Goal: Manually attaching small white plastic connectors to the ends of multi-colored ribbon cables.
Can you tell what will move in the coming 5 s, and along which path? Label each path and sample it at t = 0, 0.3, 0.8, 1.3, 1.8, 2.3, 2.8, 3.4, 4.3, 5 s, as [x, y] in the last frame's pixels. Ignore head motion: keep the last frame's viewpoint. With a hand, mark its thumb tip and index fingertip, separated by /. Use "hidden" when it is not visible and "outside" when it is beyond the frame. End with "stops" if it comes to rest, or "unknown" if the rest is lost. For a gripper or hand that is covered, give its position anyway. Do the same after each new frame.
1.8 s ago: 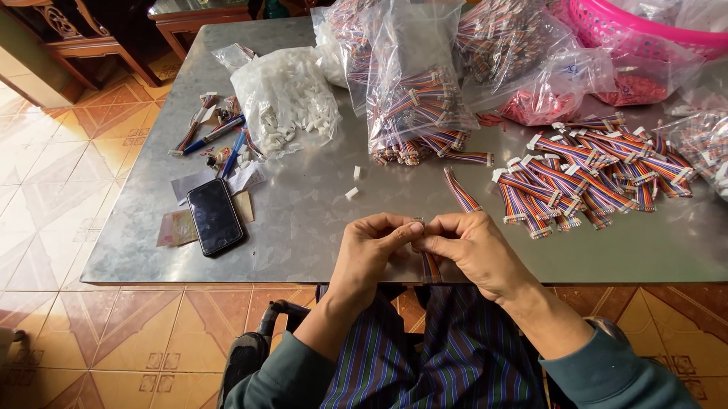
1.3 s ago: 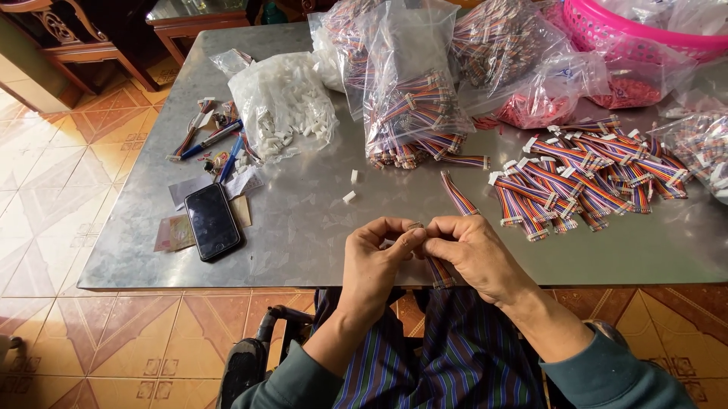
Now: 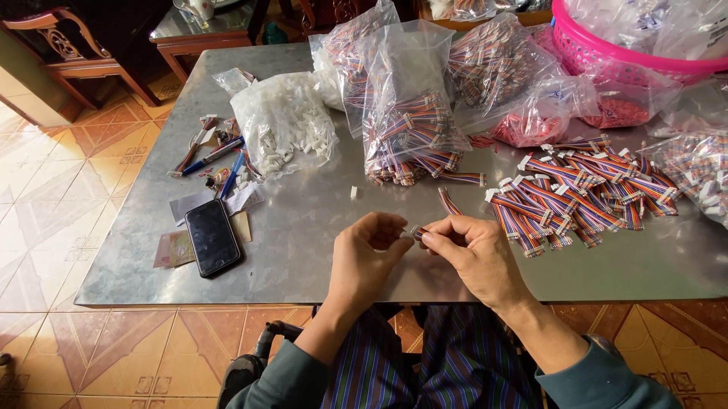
multi-colored ribbon cable: [424, 236] [431, 232] [426, 237] [427, 239] [434, 247] [431, 245] [429, 246] [430, 241] [421, 252] [420, 252]
small white plastic connector: [406, 234] [409, 228] [411, 232] [415, 235] [420, 244] [420, 242] [420, 244] [415, 236] [418, 241] [459, 207]
left hand: [412, 242]/[404, 226] [407, 224]/[411, 223] [407, 225]/[414, 221] [412, 230]/[418, 225] [419, 241]/[421, 229] [416, 246]/[422, 232] [412, 245]/[420, 232] [409, 232]/[416, 226] [417, 235]/[424, 242] [412, 231]/[418, 244]
right hand: [421, 237]/[423, 247] [432, 233]/[432, 242] [425, 238]/[425, 247] [426, 240]/[428, 252] [430, 249]/[433, 259] [428, 245]/[427, 257] [424, 246]/[426, 260] [423, 246]/[425, 255] [427, 242]/[421, 254] [411, 248]/[405, 258]

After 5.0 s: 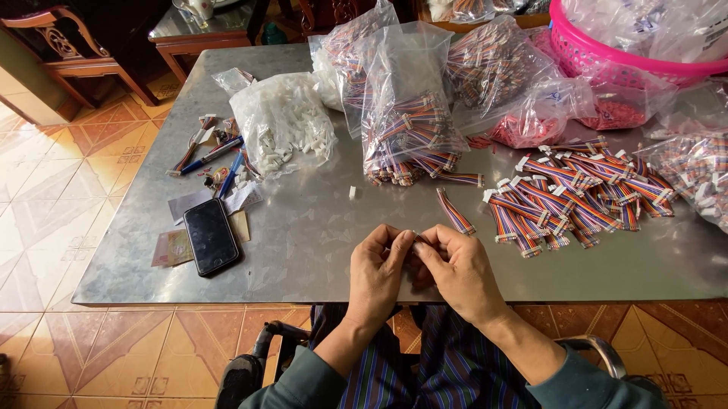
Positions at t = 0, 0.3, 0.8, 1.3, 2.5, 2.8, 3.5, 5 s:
multi-colored ribbon cable: [417, 252] [491, 201] hidden hidden hidden hidden hidden hidden
multi-colored ribbon cable: [455, 211] [455, 211] [451, 212] [433, 228] [424, 274] [431, 274] [430, 237] [422, 237]
small white plastic connector: [456, 208] [473, 194] hidden hidden hidden hidden hidden hidden
small white plastic connector: [351, 193] [351, 193] [351, 193] [351, 193] [351, 193] [351, 193] [351, 193] [407, 232]
left hand: [410, 232]/[415, 245] [411, 228]/[412, 219] [423, 246]/[420, 236] [424, 256]/[423, 256] [421, 243]/[421, 246] [428, 244]/[423, 248] [413, 225]/[403, 225] [404, 229]/[411, 223]
right hand: [409, 248]/[403, 258] [479, 202]/[481, 203] [455, 230]/[455, 220] [413, 243]/[417, 248] [401, 255]/[408, 264] [413, 262]/[415, 271] [420, 236]/[417, 245] [423, 239]/[424, 246]

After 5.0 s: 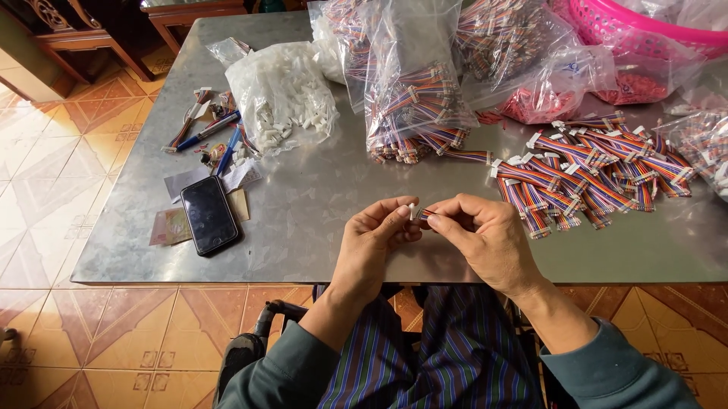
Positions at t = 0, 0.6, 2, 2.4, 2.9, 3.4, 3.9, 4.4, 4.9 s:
multi-colored ribbon cable: [430, 216] [429, 220] [433, 229] [434, 229] [432, 228] [427, 226] [425, 227] stops
small white plastic connector: [412, 211] [416, 216] [419, 228] [422, 227] [419, 227] [416, 222] [418, 224] [416, 220] [457, 193]
left hand: [408, 208]/[415, 202] [411, 211]/[420, 204] [414, 231]/[419, 216] [413, 229]/[421, 214] [412, 230]/[419, 214] [411, 214]/[420, 220] [417, 213]/[423, 226] [410, 212]/[417, 228] [417, 213]/[422, 229]
right hand: [429, 218]/[429, 225] [427, 220]/[428, 229] [438, 229]/[433, 242] [428, 229]/[433, 243] [432, 226]/[432, 237] [423, 222]/[420, 232] [428, 223]/[422, 236] [415, 225]/[416, 238] [414, 227]/[409, 240]

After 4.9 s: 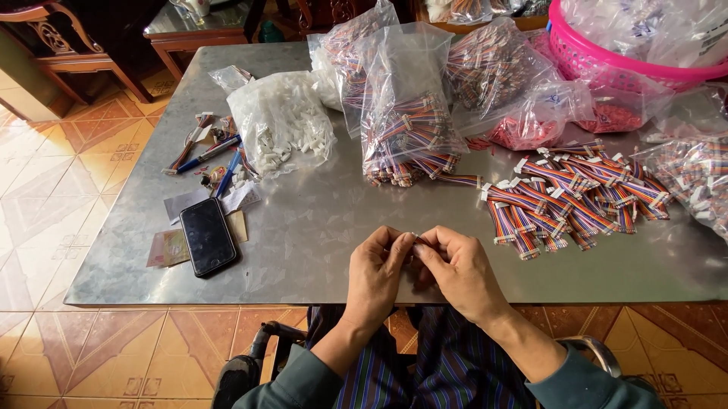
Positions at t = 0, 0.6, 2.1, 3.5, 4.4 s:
multi-colored ribbon cable: [416, 252] [503, 194] hidden hidden hidden
multi-colored ribbon cable: [457, 178] [457, 178] [434, 265] [424, 259] [419, 248]
small white plastic connector: [449, 216] [486, 191] hidden hidden hidden
left hand: [412, 234]/[417, 250] [421, 240]/[418, 231] [436, 291]/[419, 246] [416, 245]/[410, 257] [323, 144]/[318, 138]
right hand: [409, 248]/[404, 261] [490, 187]/[494, 171] [422, 257]/[424, 264] [416, 257]/[415, 274] [414, 251]/[420, 266]

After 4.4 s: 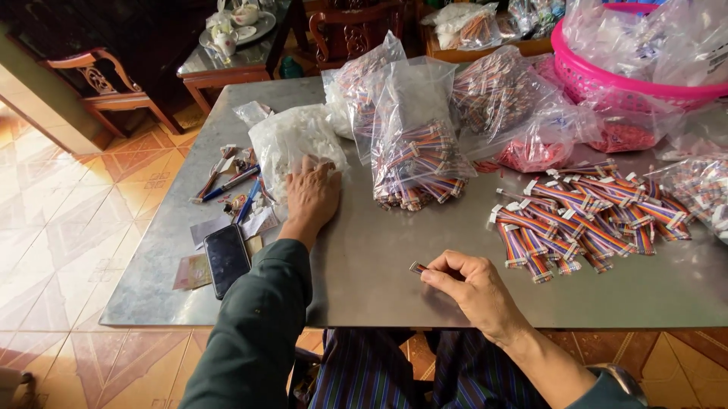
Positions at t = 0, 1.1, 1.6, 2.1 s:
left hand: [337, 172]/[332, 166] [386, 251]/[388, 237] [393, 233]/[387, 232] [384, 214]/[382, 215]
right hand: [424, 274]/[430, 289] [428, 266]/[429, 274] stops

